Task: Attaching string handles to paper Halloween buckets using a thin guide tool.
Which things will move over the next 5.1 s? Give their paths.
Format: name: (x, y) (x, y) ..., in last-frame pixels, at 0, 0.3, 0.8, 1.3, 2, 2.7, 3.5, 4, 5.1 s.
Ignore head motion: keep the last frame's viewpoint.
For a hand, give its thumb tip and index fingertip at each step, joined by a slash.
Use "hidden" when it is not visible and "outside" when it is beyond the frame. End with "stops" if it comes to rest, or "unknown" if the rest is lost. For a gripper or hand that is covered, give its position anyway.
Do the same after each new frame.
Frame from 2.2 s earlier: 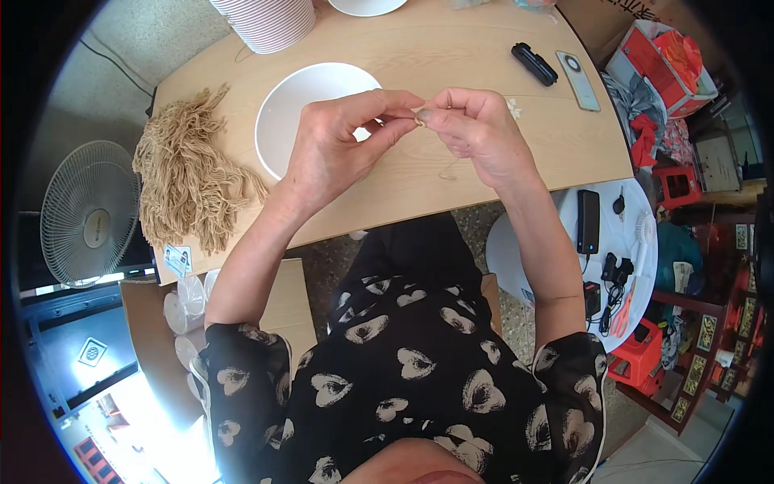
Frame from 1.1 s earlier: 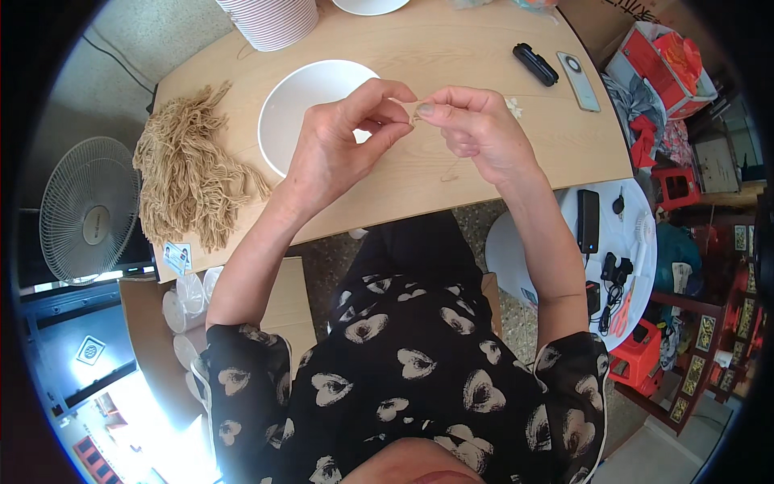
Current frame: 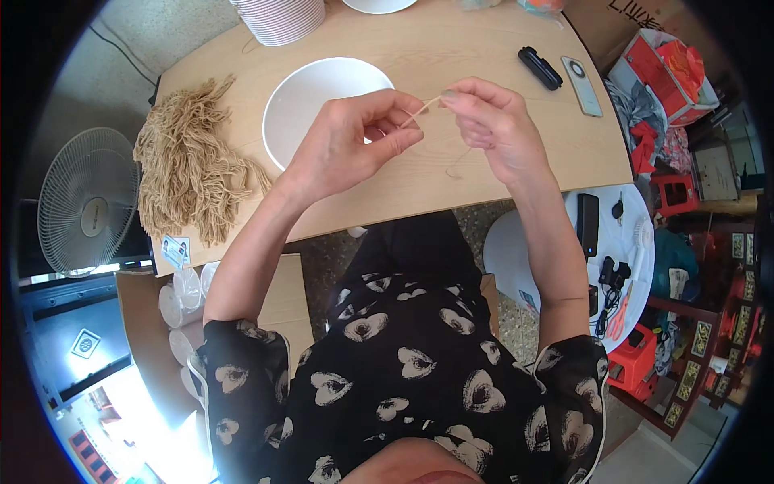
tan handle string: (429, 104) (448, 105) (458, 110) (444, 113) (427, 119) (429, 114) (425, 128) (424, 131) (424, 143)
left hand: (415, 132)/(417, 113) (438, 122)/(445, 117) (433, 116)/(433, 122) (417, 116)/(430, 118) (418, 128)/(424, 102) (412, 131)/(414, 133) (415, 122)/(415, 120) (414, 131)/(416, 125) (411, 133)/(414, 127)
right hand: (449, 99)/(443, 104) (464, 97)/(456, 97) (470, 92)/(452, 110) (465, 110)/(456, 106) (435, 113)/(432, 120) (447, 85)/(432, 85) (422, 140)/(433, 134) (424, 142)/(428, 138) (427, 138)/(426, 135)

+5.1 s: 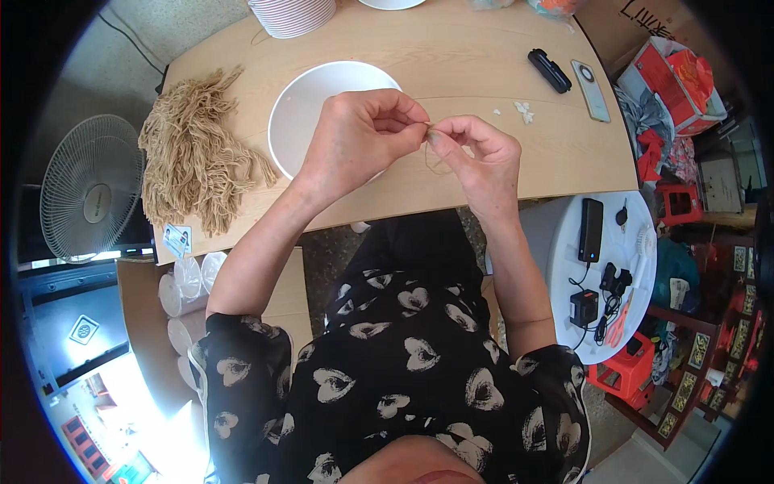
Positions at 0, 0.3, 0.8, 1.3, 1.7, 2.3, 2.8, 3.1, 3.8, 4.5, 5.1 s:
tan handle string: (429, 140) (432, 142) (434, 148) (433, 146) (436, 148) (441, 150) (443, 145) (447, 142) (448, 160) (461, 150) (362, 225)
left hand: (417, 129)/(420, 123) (420, 138)/(424, 128) (421, 137)/(421, 128) (421, 138)/(424, 129) (423, 144)/(423, 135) (422, 144)/(424, 136) (421, 144)/(428, 123) (422, 149)/(432, 127) (439, 137)/(439, 138) (386, 155)/(387, 127) (350, 58)/(369, 48)
right hand: (433, 135)/(432, 132) (437, 135)/(434, 132) (451, 142)/(441, 133) (435, 145)/(437, 133) (441, 140)/(438, 133) (441, 133)/(437, 133) (450, 124)/(442, 126) (460, 118)/(451, 121) (465, 159)/(457, 157) (559, 164)/(540, 166) (444, 289)/(439, 286)

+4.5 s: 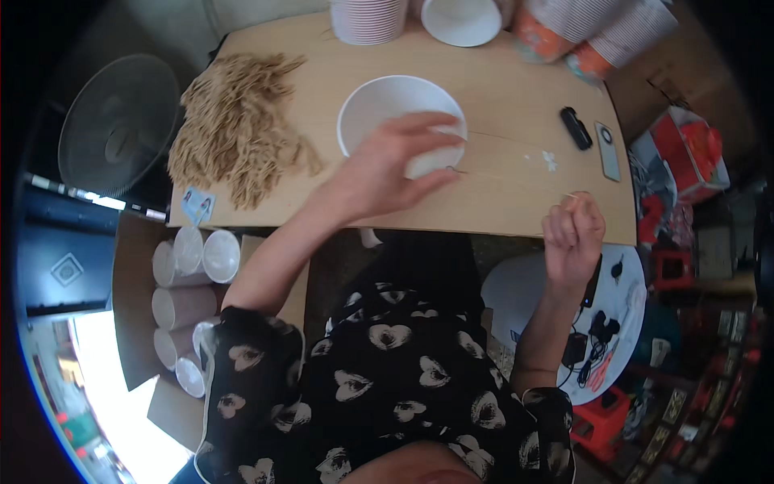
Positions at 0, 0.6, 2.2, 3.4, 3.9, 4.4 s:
tan handle string: (508, 183) (427, 222) (427, 176) (400, 238) (378, 194) (368, 177)
left hand: (447, 172)/(454, 148) (423, 80)/(441, 76) (360, 102)/(350, 65) (412, 272)/(418, 220) (385, 256)/(388, 246) (319, 207)/(320, 199)
right hand: (584, 207)/(569, 207) (485, 292)/(481, 289) (465, 235)/(450, 235) (421, 243)/(416, 240) (412, 253)/(413, 253) (422, 207)/(426, 186)

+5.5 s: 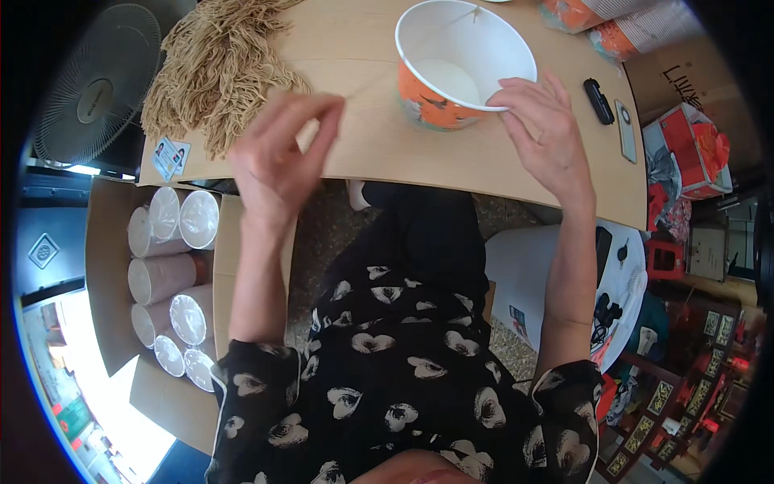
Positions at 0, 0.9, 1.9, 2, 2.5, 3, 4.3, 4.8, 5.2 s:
orange and white paper Halloween bucket: (462, 65) (460, 65) (455, 61) (458, 61) (457, 61) (456, 63) (481, 74) (479, 82) (479, 82)
tan handle string: (387, 71) (406, 129) (408, 125) (411, 126) (415, 131) (410, 129) (393, 136) (403, 148) (393, 147)
left hand: (330, 107)/(333, 97) (430, 124)/(423, 121) (433, 115)/(423, 118) (434, 114)/(425, 115) (436, 119)/(426, 114) (433, 116)/(426, 117) (415, 121)/(412, 118) (416, 150)/(417, 142) (416, 150)/(417, 146)
right hand: (503, 113)/(497, 104) (469, 112)/(457, 94) (452, 94)/(441, 92) (451, 96)/(439, 94) (445, 93)/(447, 94) (454, 99)/(444, 95) (462, 110)/(455, 88) (449, 149)/(454, 145) (573, 124)/(578, 120)

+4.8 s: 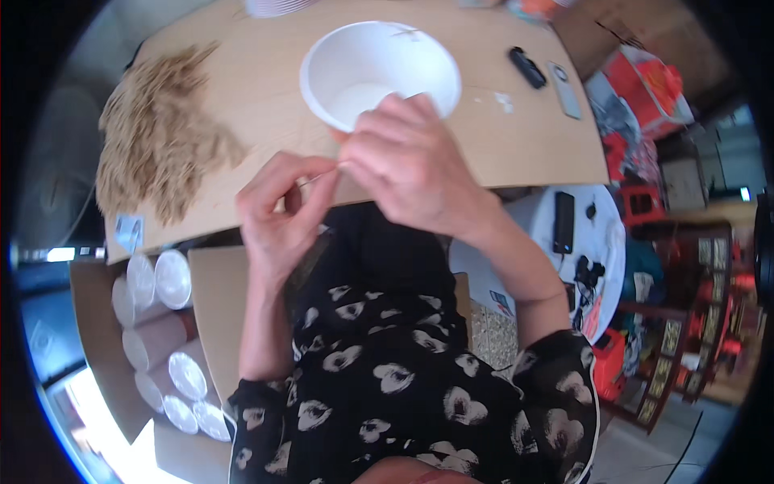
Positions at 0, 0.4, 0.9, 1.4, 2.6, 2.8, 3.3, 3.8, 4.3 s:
tan handle string: (313, 179) (309, 179) (313, 180) (331, 191) (341, 203) (342, 202) (324, 187) (333, 179) (338, 168)
left hand: (329, 177)/(327, 169) (332, 175)/(331, 172) (339, 173)/(337, 168) (355, 188)/(356, 182) (359, 203)/(359, 194) (359, 201)/(360, 192) (343, 176)/(339, 175) (353, 162)/(351, 162) (357, 157)/(352, 156)
right hand: (356, 168)/(359, 163) (504, 99)/(509, 93) (509, 98)/(510, 93) (372, 190)/(372, 164) (371, 181)/(378, 197) (372, 186)/(378, 192) (394, 145)/(387, 119) (387, 123)/(376, 113) (375, 129)/(364, 125)

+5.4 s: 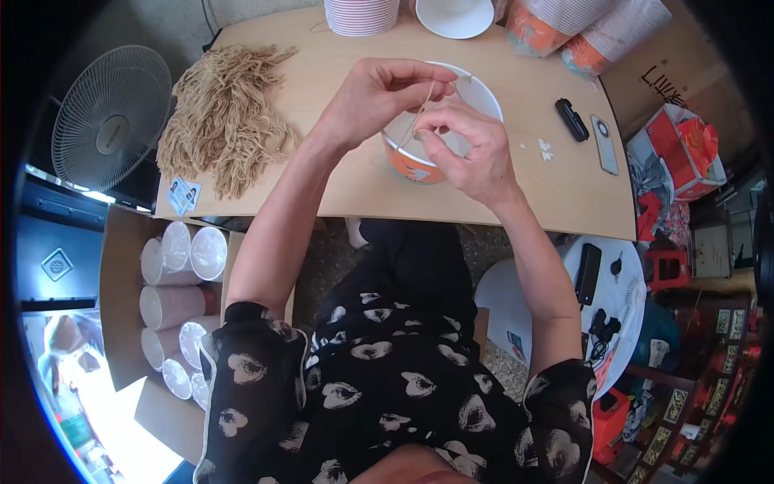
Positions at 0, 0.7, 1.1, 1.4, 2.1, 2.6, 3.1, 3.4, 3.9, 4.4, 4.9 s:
orange and white paper Halloween bucket: (440, 122) (405, 125) stops
tan handle string: (418, 115) (438, 130) (436, 130) (422, 141) (418, 126) (424, 131) (424, 130) (414, 127) (410, 122) (407, 123) (400, 121)
left hand: (434, 86)/(448, 75) (425, 110)/(444, 91) (432, 154)/(431, 141) (394, 150)/(403, 146) (404, 145)/(406, 143) (412, 143)/(418, 137) (405, 141)/(411, 129) (394, 139)/(401, 114) (382, 135)/(389, 119) (388, 136)/(388, 112) (383, 136)/(380, 108)
right hand: (423, 141)/(423, 133) (446, 125)/(443, 119) (446, 123)/(446, 121) (445, 136)/(439, 136) (423, 141)/(425, 136) (429, 149)/(428, 145) (439, 128)/(431, 128) (425, 121)/(415, 123) (428, 114)/(417, 115) (414, 107)/(405, 108) (406, 103)/(399, 106)

